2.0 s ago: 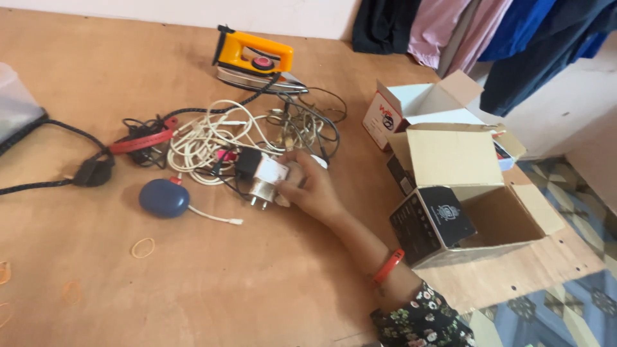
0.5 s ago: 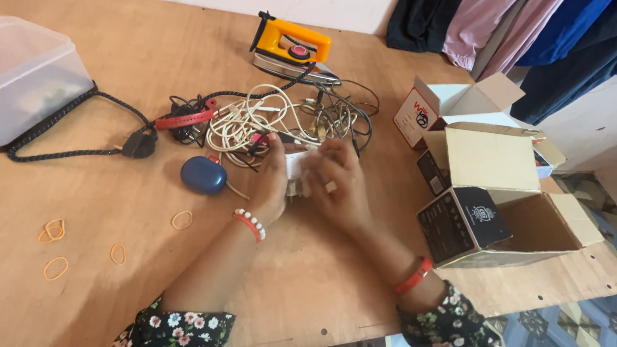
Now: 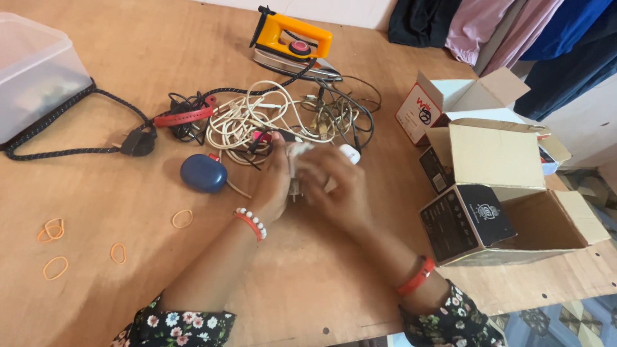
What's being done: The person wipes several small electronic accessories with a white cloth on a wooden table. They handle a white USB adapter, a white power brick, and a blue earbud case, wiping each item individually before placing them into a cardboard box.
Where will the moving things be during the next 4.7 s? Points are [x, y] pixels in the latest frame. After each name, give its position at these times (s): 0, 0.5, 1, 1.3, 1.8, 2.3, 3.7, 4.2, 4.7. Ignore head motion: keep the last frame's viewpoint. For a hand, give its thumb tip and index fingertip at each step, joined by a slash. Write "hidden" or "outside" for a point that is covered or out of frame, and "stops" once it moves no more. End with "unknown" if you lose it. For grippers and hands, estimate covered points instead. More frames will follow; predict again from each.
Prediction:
white USB charger plug: [294, 169] [297, 163] [299, 167] [302, 168] [305, 161] [311, 161] [319, 159] [315, 161] [310, 156]
white wiping cloth: [304, 158] [309, 186] [310, 193] [328, 181] [325, 165] [332, 161] [333, 155] [328, 160] [328, 157]
left hand: [274, 136]/[308, 147] [271, 134]/[304, 150] [274, 135]/[305, 148] [307, 155]/[311, 144] [298, 146]/[297, 144] [302, 147]/[306, 144] [317, 156]/[321, 147] [302, 149]/[310, 146] [289, 137]/[307, 144]
right hand: [306, 177]/[305, 158] [308, 188]/[300, 174] [305, 197]/[297, 187] [324, 177]/[318, 178] [331, 159]/[320, 135] [314, 166]/[317, 140] [325, 153]/[320, 134] [316, 154]/[312, 143] [308, 162]/[317, 139]

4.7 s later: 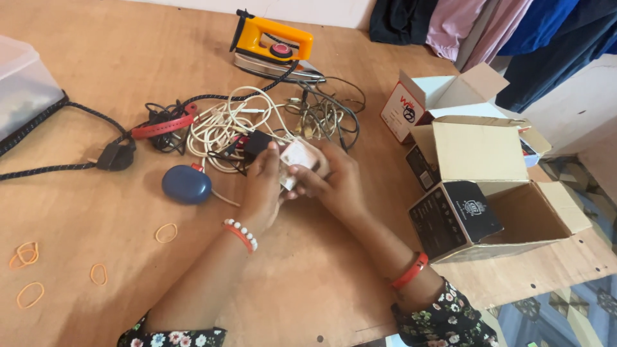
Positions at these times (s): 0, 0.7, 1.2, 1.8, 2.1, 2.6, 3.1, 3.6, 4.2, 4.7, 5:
white USB charger plug: [295, 162] [288, 152] [292, 152] [301, 151] [291, 152] [273, 162] [277, 162] [276, 162] [282, 158] [281, 157] [291, 152]
white wiping cloth: [313, 162] [300, 163] [306, 167] [325, 172] [310, 180] [301, 177] [277, 177] [280, 174] [302, 180] [308, 177] [313, 154]
left hand: [273, 143]/[292, 150] [270, 149]/[279, 143] [273, 147]/[283, 140] [284, 149]/[292, 145] [273, 147]/[281, 138] [245, 136]/[286, 140] [249, 138]/[283, 139] [248, 143]/[274, 144] [265, 149]/[271, 140] [275, 149]/[265, 148] [289, 149]/[290, 143]
right hand: [293, 169]/[301, 145] [301, 170]/[294, 152] [306, 168]/[311, 154] [326, 151]/[327, 152] [309, 157]/[308, 148] [294, 166]/[295, 153] [291, 191]/[276, 180] [297, 197]/[271, 182] [308, 175]/[299, 156] [298, 177]/[306, 153] [314, 163]/[320, 139]

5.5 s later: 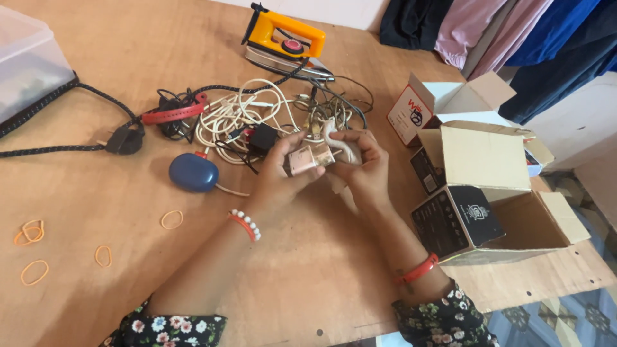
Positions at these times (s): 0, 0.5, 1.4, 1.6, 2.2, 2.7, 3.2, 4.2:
white USB charger plug: [310, 158] [306, 157] [301, 151] [300, 149] [301, 157] [296, 169] [288, 158] [296, 145]
white wiping cloth: [340, 154] [322, 147] [325, 149] [322, 150] [321, 164] [321, 167] [305, 162] [326, 152]
left hand: [320, 170]/[306, 134] [318, 161]/[308, 144] [315, 154]/[298, 142] [308, 151]/[304, 150] [299, 146]/[303, 148] [287, 141]/[299, 148] [275, 140]/[288, 142] [282, 133]/[290, 132]
right hand: [329, 163]/[334, 136] [321, 164]/[321, 143] [316, 165]/[320, 134] [312, 159]/[314, 136] [310, 166]/[311, 156] [314, 167]/[315, 153] [309, 177]/[303, 158] [320, 164]/[322, 149]

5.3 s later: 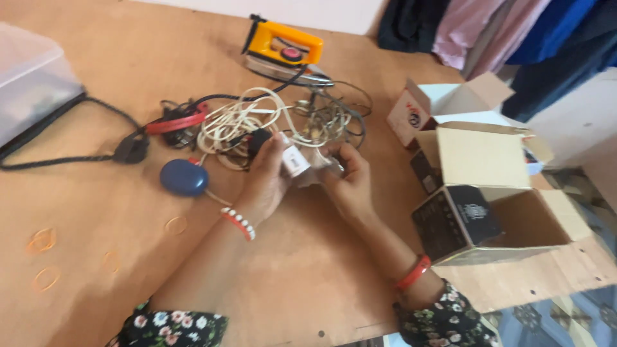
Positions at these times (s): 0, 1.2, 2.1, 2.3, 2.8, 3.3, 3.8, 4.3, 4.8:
white USB charger plug: [293, 158] [304, 155] [304, 191] [297, 186] [313, 188] [312, 173] [291, 162] [298, 148] [306, 150]
white wiping cloth: [317, 170] [323, 164] [327, 159] [332, 163] [328, 153] [328, 164] [326, 151] [312, 157] [316, 160]
left hand: [274, 135]/[288, 141] [314, 159]/[303, 144] [305, 156]/[303, 155] [292, 146]/[302, 153] [306, 154]/[309, 143] [318, 167]/[307, 140] [275, 140]/[287, 153] [303, 153]/[292, 138] [308, 160]/[299, 138]
right hand: [322, 171]/[322, 153] [325, 156]/[320, 149] [329, 160]/[318, 148] [333, 167]/[321, 152] [331, 159]/[331, 144] [327, 158]/[325, 154] [347, 146]/[337, 134] [308, 165]/[300, 145] [308, 170]/[299, 154]

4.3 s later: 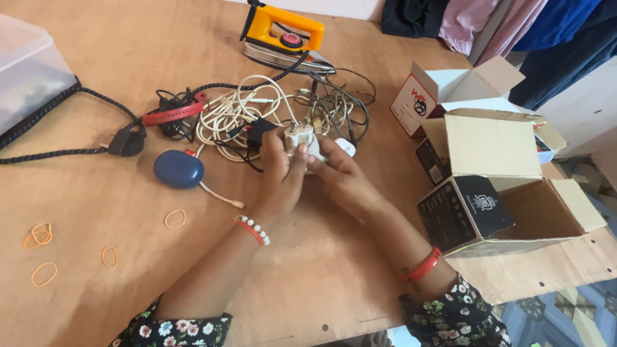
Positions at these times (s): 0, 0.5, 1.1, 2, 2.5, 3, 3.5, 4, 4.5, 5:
white USB charger plug: [299, 141] [307, 144] [305, 136] [293, 151] [287, 159] [286, 160] [295, 164] [293, 164] [299, 154] [294, 155]
white wiping cloth: [313, 150] [318, 153] [319, 154] [315, 155] [314, 155] [315, 157] [324, 160] [323, 158] [330, 152] [325, 154]
black cardboard box with white crest: [498, 212] [498, 212] [498, 212] [498, 212] [498, 212] [498, 212] [519, 229] [537, 250] [579, 256] [579, 256]
dark cardboard box with colorful print: [432, 158] [432, 158] [432, 158] [432, 158] [432, 158] [432, 158] [432, 158] [432, 158] [482, 148] [499, 174]
left hand: [304, 147]/[292, 131] [310, 154]/[300, 130] [306, 147]/[295, 125] [338, 146]/[331, 116] [430, 119]/[416, 104] [466, 138]/[442, 119] [514, 157]/[497, 160] [466, 192]/[451, 197] [452, 140]/[455, 114] [430, 98]/[421, 70]
right hand: [309, 159]/[300, 138] [310, 164]/[300, 148] [315, 156]/[307, 156] [309, 155]/[307, 135] [298, 169]/[301, 154] [297, 172]/[302, 156] [308, 172]/[309, 156] [308, 172]/[309, 157] [312, 161]/[319, 142] [308, 163]/[317, 143]

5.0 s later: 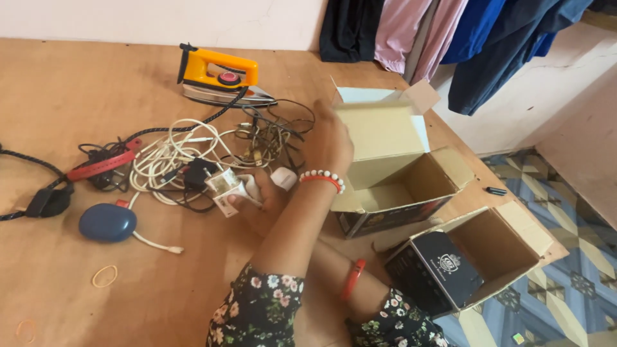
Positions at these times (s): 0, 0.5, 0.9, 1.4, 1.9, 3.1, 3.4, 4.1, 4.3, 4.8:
white USB charger plug: [227, 191] [294, 133] [376, 143] [347, 178] stops
white wiping cloth: [251, 187] [252, 186] [253, 185] [241, 195] [241, 194] [253, 186] [241, 175] [262, 189] [245, 188] [260, 179]
blue earbud case: [107, 223] [107, 223] [107, 223] [107, 223] [107, 223] [215, 196] [241, 189] [247, 192] [238, 186] [238, 185]
black cardboard box with white crest: [465, 262] [465, 262] [465, 262] [465, 262] [445, 234] [404, 235] stops
dark cardboard box with colorful print: [393, 191] [356, 177] stops
left hand: [343, 123]/[331, 98] [299, 129]/[278, 108] [364, 160]/[361, 142] [460, 309]/[477, 245] [406, 285]/[424, 230] [139, 168]/[112, 151] [212, 169]/[232, 177] [225, 182]/[215, 163] [222, 182]/[214, 163] [223, 179]/[224, 165]
right hand: [232, 199]/[242, 177] [278, 161]/[275, 151] [257, 177]/[253, 169] [236, 193]/[231, 189] [237, 193]/[233, 190] [249, 186]/[251, 171] [248, 179]/[241, 156] [254, 178]/[239, 179] [241, 188]/[238, 175] [250, 183]/[245, 170]

